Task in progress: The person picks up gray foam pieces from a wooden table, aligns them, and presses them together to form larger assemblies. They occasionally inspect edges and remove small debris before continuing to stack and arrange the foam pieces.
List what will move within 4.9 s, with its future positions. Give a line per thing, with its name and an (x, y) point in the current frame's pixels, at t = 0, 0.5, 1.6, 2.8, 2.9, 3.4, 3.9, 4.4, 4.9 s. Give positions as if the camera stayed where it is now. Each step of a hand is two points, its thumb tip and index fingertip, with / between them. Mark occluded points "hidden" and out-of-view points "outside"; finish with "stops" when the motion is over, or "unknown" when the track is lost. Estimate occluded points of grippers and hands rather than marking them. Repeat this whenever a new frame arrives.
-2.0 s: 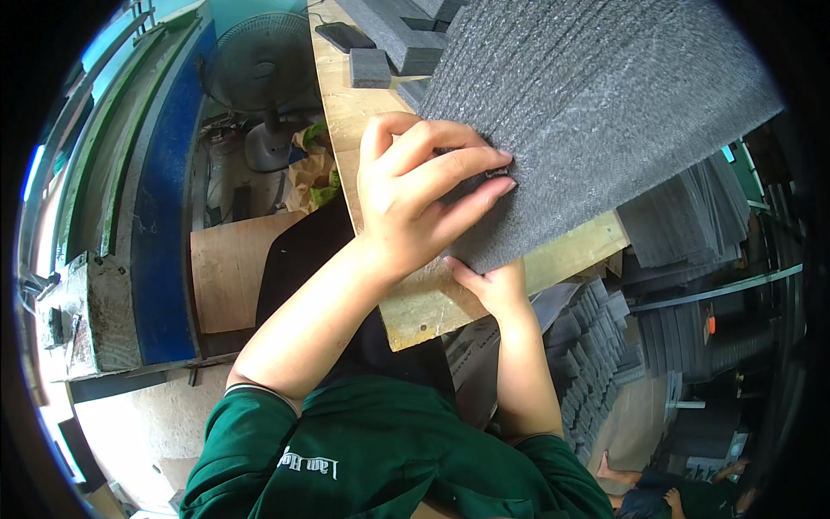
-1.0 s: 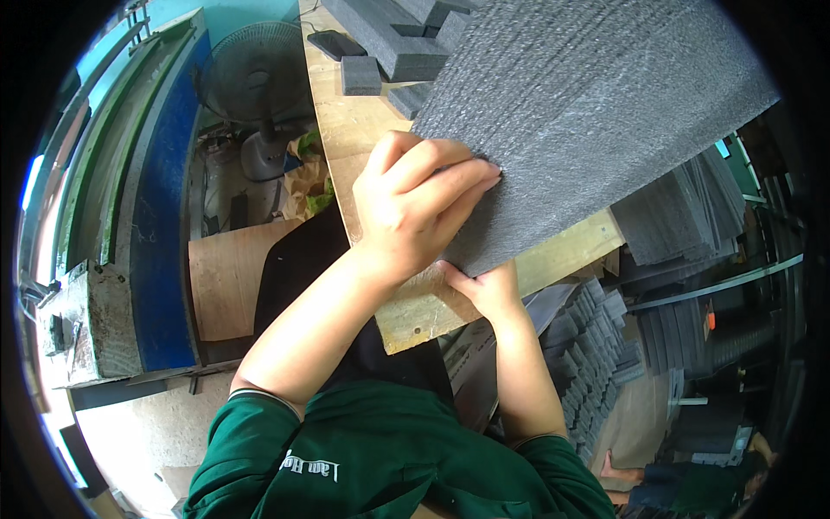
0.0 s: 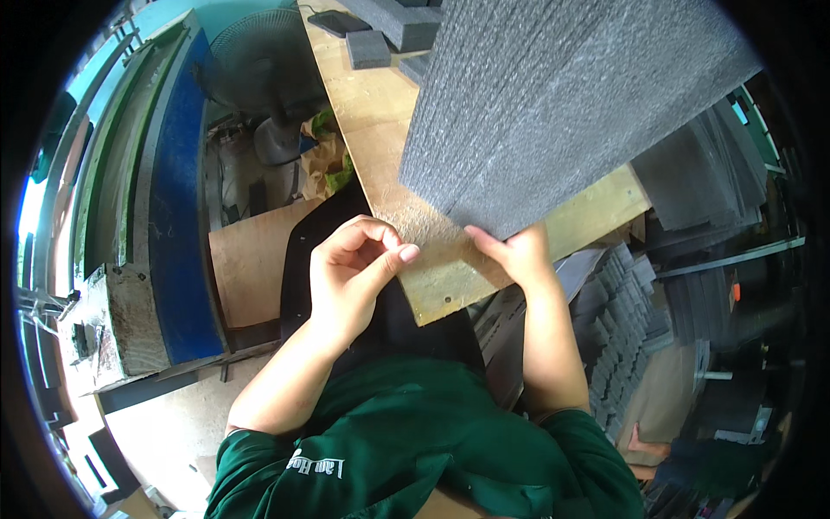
long gray foam assembly: (571, 71) (560, 99) (545, 122) stops
left hand: (409, 252)/(396, 252) (406, 278)/(413, 270) (407, 281)/(416, 272) (414, 300)/(411, 279) (417, 299)/(411, 286) (404, 300)/(399, 294) (411, 302)/(406, 292) (398, 284)/(395, 286) (351, 304)/(351, 278)
right hand: (469, 231)/(483, 205) (474, 229)/(488, 203) (434, 279)/(435, 265) (428, 287)/(428, 278) (430, 287)/(429, 279) (438, 286)/(439, 275) (424, 292)/(428, 286) (464, 283)/(470, 281) (602, 246)/(602, 233)

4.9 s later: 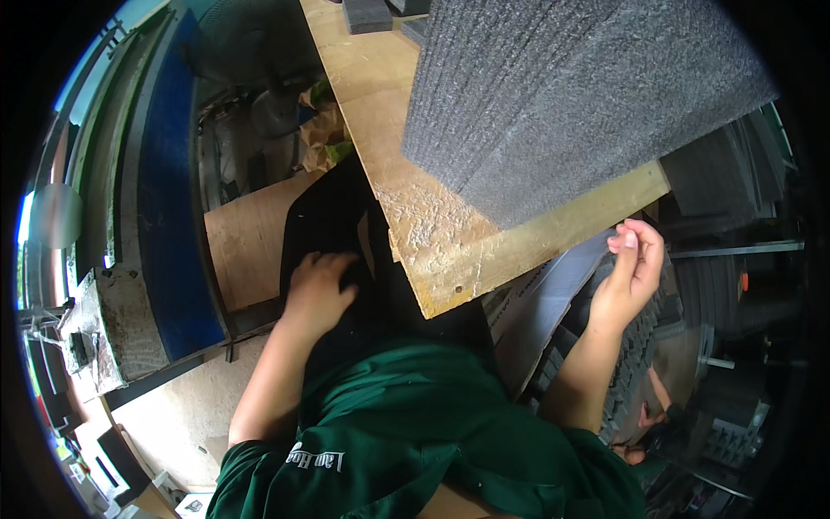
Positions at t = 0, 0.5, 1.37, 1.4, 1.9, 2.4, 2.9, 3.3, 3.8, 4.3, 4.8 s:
long gray foam assembly: (584, 78) (577, 32) (553, 24) (565, 19) (427, 125) (401, 115) (408, 117) (411, 120) (424, 123) hidden hidden
left hand: (354, 285)/(354, 257) (390, 333)/(376, 328) (340, 315)/(334, 286) (337, 311)/(331, 282) (259, 206)/(172, 164) (297, 159)/(262, 95) (214, 92)/(191, 83) (214, 115)/(201, 109) (279, 180)/(228, 170) (417, 268)/(240, 111) (220, 284)/(165, 130)
right hand: (625, 234)/(627, 220) (491, 179)/(506, 151) (537, 217)/(569, 177) (563, 223)/(596, 181) (638, 219)/(643, 150) (559, 193)/(576, 133) (617, 191)/(643, 138) (620, 179)/(652, 138) (618, 218)/(644, 212) (395, 175)/(416, 108) (176, 219)/(189, 62)

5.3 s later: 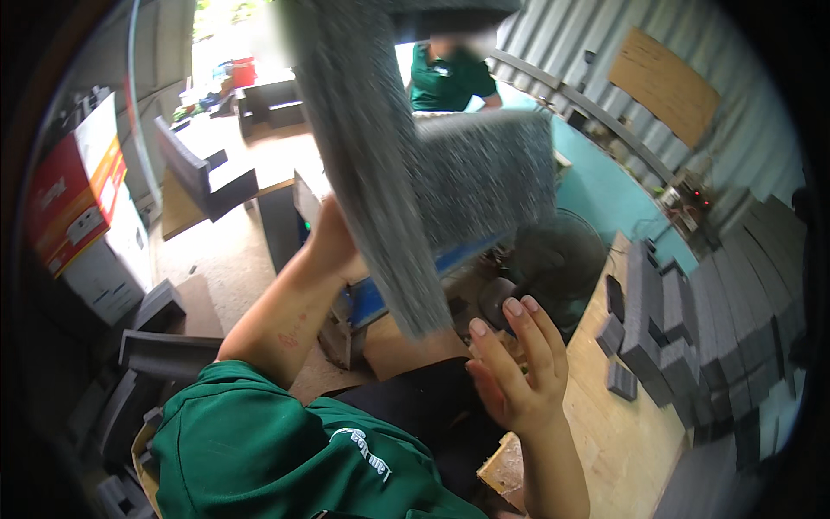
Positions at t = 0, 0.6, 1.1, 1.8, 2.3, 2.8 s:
long gray foam assembly: (402, 162) (229, 99) (212, 146) stops
left hand: (358, 187)/(396, 176) (219, 127)/(244, 131) (208, 182)/(227, 173) (232, 171)/(244, 167) (442, 341)/(454, 332) (417, 432)/(433, 395)
right hand: (469, 359)/(479, 313) (437, 386)/(431, 364) (434, 388)/(430, 371) (447, 384)/(444, 367) (444, 381)/(441, 367) (440, 392)/(441, 374)

